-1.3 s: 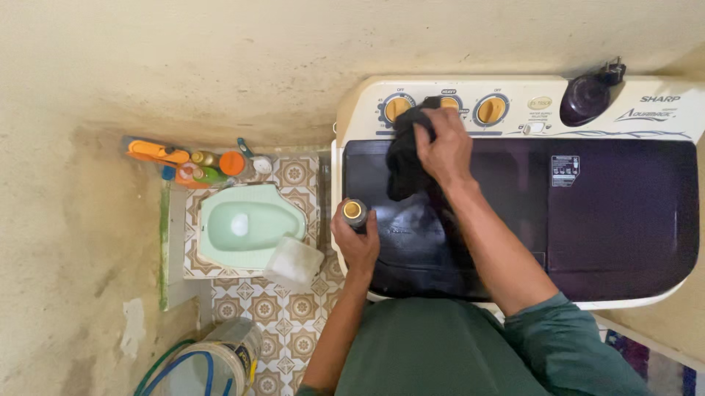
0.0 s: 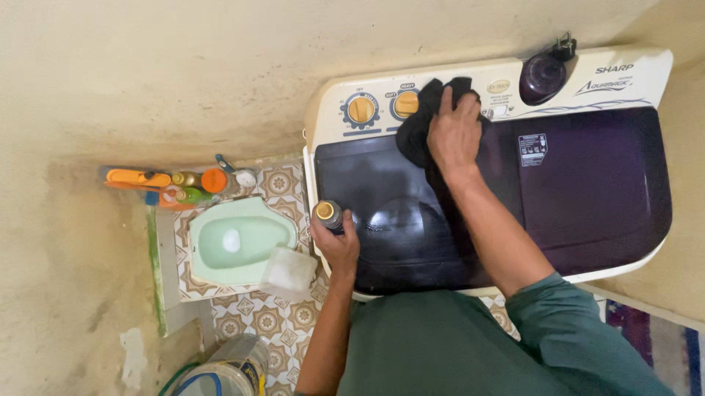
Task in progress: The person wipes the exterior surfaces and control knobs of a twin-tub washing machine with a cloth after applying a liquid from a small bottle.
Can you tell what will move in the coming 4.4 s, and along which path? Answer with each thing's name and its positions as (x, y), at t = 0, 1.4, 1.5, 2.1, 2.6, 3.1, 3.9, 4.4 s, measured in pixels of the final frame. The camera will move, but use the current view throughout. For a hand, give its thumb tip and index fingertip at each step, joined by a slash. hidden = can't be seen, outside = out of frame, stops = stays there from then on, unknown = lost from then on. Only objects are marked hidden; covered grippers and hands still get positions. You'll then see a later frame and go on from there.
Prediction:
black cloth: (427, 126) (437, 147) (439, 148) (439, 142) (445, 157) (436, 147) (352, 161) (458, 148)
right hand: (439, 116)/(451, 89) (445, 120)/(456, 119) (451, 120)/(462, 117) (445, 132)/(453, 110) (436, 169)/(470, 139) (424, 141)/(444, 121) (349, 167)/(348, 142) (468, 134)/(479, 117)

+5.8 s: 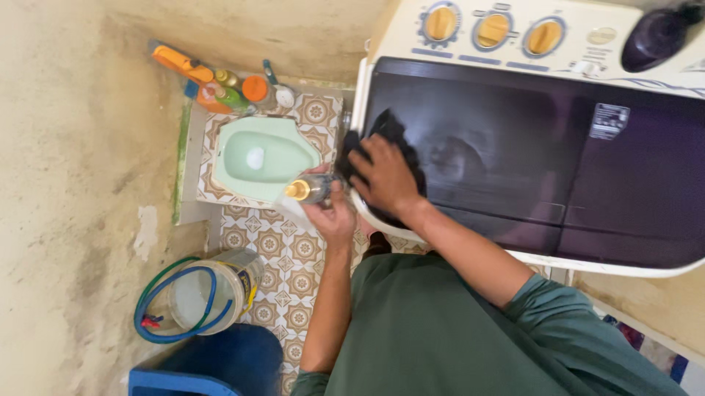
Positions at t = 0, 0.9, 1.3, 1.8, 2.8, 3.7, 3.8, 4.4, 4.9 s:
black cloth: (381, 160) (577, 222) (497, 190) (376, 168) (549, 188) (436, 119) (475, 119) (567, 150) (644, 235)
small bottle with gold cap: (312, 189) (322, 187) (314, 192) (309, 199) (347, 182) (349, 182) (344, 179) (330, 175) (333, 177)
left hand: (337, 181)/(310, 170) (347, 182)/(318, 172) (338, 188)/(311, 177) (331, 195)/(305, 183) (367, 175)/(338, 163) (368, 175)/(341, 166) (364, 173)/(336, 165) stops
right hand: (352, 181)/(351, 153) (555, 237)/(621, 204) (460, 209)/(481, 172) (353, 198)/(346, 162) (531, 188)/(562, 169) (416, 135)/(419, 105) (455, 133)/(461, 105) (545, 155)/(566, 128) (633, 242)/(659, 222)

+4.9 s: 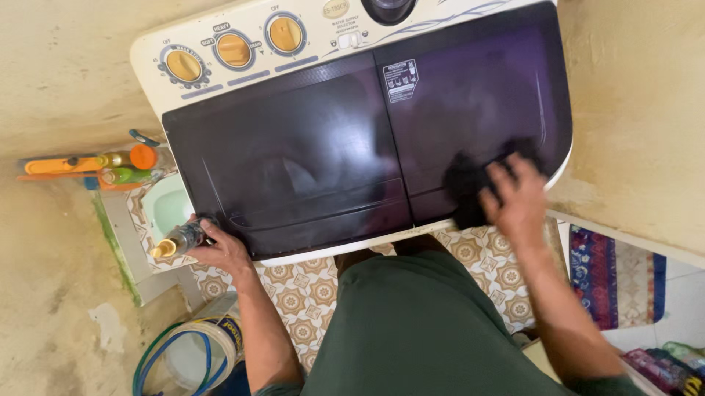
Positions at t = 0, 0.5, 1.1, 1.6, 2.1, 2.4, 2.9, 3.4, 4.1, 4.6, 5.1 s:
black cloth: (487, 181) (534, 71) (331, 118) (208, 162) (323, 166) (473, 141) (491, 167) (270, 204) (203, 144) (325, 109) (469, 59)
small bottle with gold cap: (181, 239) (189, 236) (204, 235) (166, 268) (191, 242) (200, 239) (195, 247) (172, 270) (185, 254) (196, 237) (194, 232)
left hand: (205, 222)/(183, 227) (208, 221)/(187, 222) (220, 221)/(197, 220) (181, 250)/(162, 247) (207, 229)/(182, 224) (220, 223)/(193, 220) (213, 232)/(189, 228) (189, 255)/(166, 251) (203, 242)/(175, 239) (212, 223)/(190, 218) (213, 220)/(188, 219)
right hand: (483, 191)/(492, 166) (526, 51)/(551, 25) (304, 121)/(319, 89) (182, 187)/(176, 156) (311, 179)/(309, 154) (468, 138)/(483, 119) (478, 172)/(493, 156) (256, 226)/(249, 204) (192, 160)/(175, 135) (312, 116)/(309, 86) (465, 60)/(476, 31)

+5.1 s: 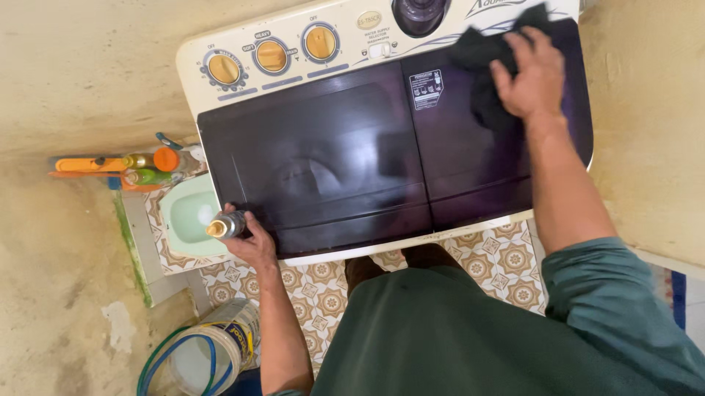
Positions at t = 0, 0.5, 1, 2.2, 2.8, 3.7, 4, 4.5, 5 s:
black cloth: (501, 66) (561, 148) (391, 202) (236, 154) (293, 232) (575, 144) (485, 156) (283, 165) (285, 135)
small bottle with gold cap: (228, 224) (226, 222) (212, 248) (195, 294) (204, 268) (238, 230) (238, 232) (248, 233) (238, 231)
left hand: (246, 214)/(222, 212) (246, 212)/(222, 210) (230, 235)/(208, 230) (208, 280)/(185, 280) (222, 255)/(201, 251) (254, 218)/(228, 213) (253, 218)/(224, 216) (261, 219)/(229, 219) (252, 220)/(224, 220)
right hand: (498, 67)/(510, 40) (553, 148)/(580, 126) (370, 209)/(379, 184) (213, 177)/(212, 163) (297, 265)/(269, 255) (568, 144)/(590, 125) (460, 154)/(477, 137) (261, 195)/(254, 168) (275, 162)/(256, 138)

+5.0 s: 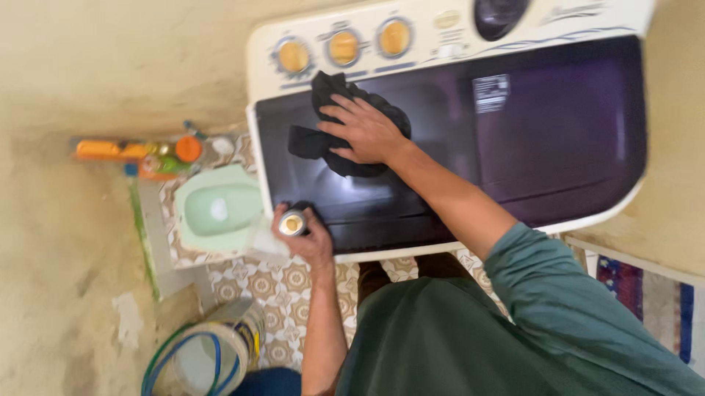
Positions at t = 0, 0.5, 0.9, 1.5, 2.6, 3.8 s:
black cloth: (350, 126) (559, 84) (629, 123) (470, 193) (320, 227) (603, 155)
small bottle with gold cap: (293, 222) (281, 222) (282, 218) (281, 222) (237, 280) (328, 229)
left hand: (306, 212)/(280, 210) (297, 210)/(273, 211) (300, 206)/(276, 208) (301, 211)/(278, 206) (258, 266)/(236, 262) (351, 221)/(326, 211)
right hand: (336, 154)/(322, 128) (539, 87)/(555, 56) (627, 118)/(660, 100) (440, 200)/(454, 174) (312, 261)/(289, 244) (585, 154)/(609, 129)

